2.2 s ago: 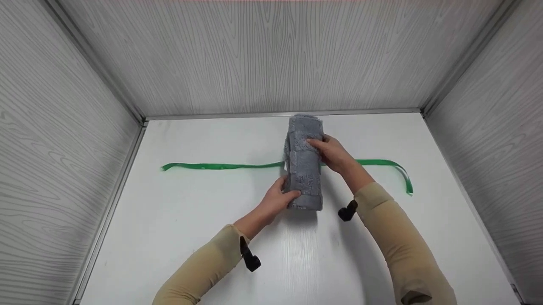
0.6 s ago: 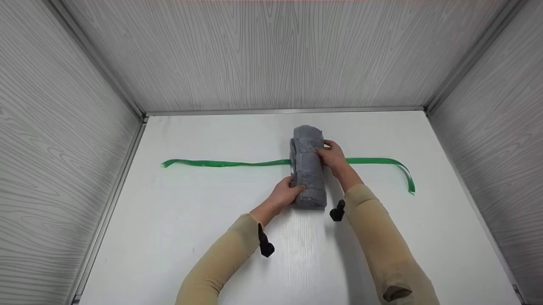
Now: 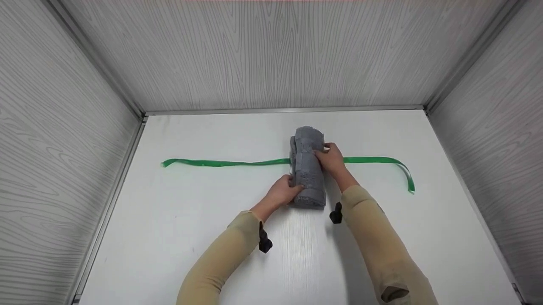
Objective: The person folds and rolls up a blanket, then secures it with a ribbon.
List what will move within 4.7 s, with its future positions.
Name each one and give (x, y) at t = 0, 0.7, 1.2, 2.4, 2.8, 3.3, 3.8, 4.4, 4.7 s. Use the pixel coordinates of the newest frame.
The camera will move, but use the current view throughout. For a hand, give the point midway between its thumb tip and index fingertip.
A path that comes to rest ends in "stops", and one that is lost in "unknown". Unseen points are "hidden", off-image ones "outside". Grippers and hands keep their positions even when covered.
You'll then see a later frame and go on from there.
rolled gray blanket: (308, 168) (309, 167) (309, 167) (308, 167) (308, 168) (307, 174) (305, 184) (304, 190) (305, 190)
green ribbon: (284, 161) (284, 161) (284, 161) (285, 161) (285, 163) (284, 169) (282, 177) (281, 183) (281, 183)
left hand: (294, 176) (293, 169) (282, 161) (290, 166) (288, 171) (293, 179) unknown
right hand: (316, 143) (322, 140) (325, 152) (322, 161) (319, 165) (316, 174) (315, 184) (314, 190) (316, 186)

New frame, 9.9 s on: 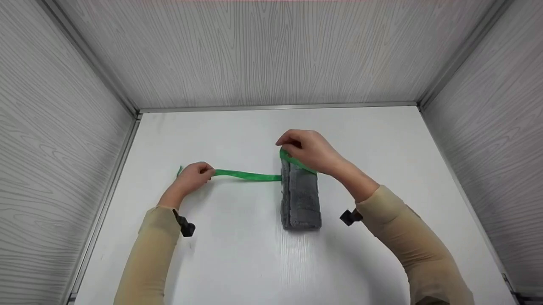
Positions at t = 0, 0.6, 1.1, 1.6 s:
green ribbon: (277, 178) (298, 171) (290, 175) (290, 175)
right hand: (277, 143) (246, 178) (244, 193) (238, 203)

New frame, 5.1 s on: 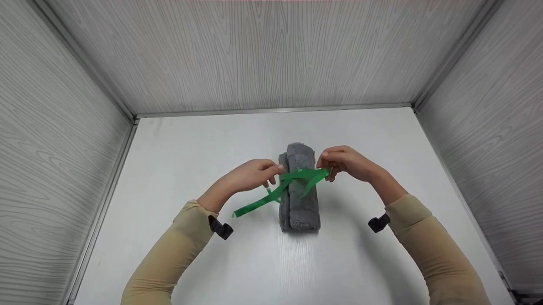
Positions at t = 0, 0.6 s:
right hand: (317, 159) (344, 165)

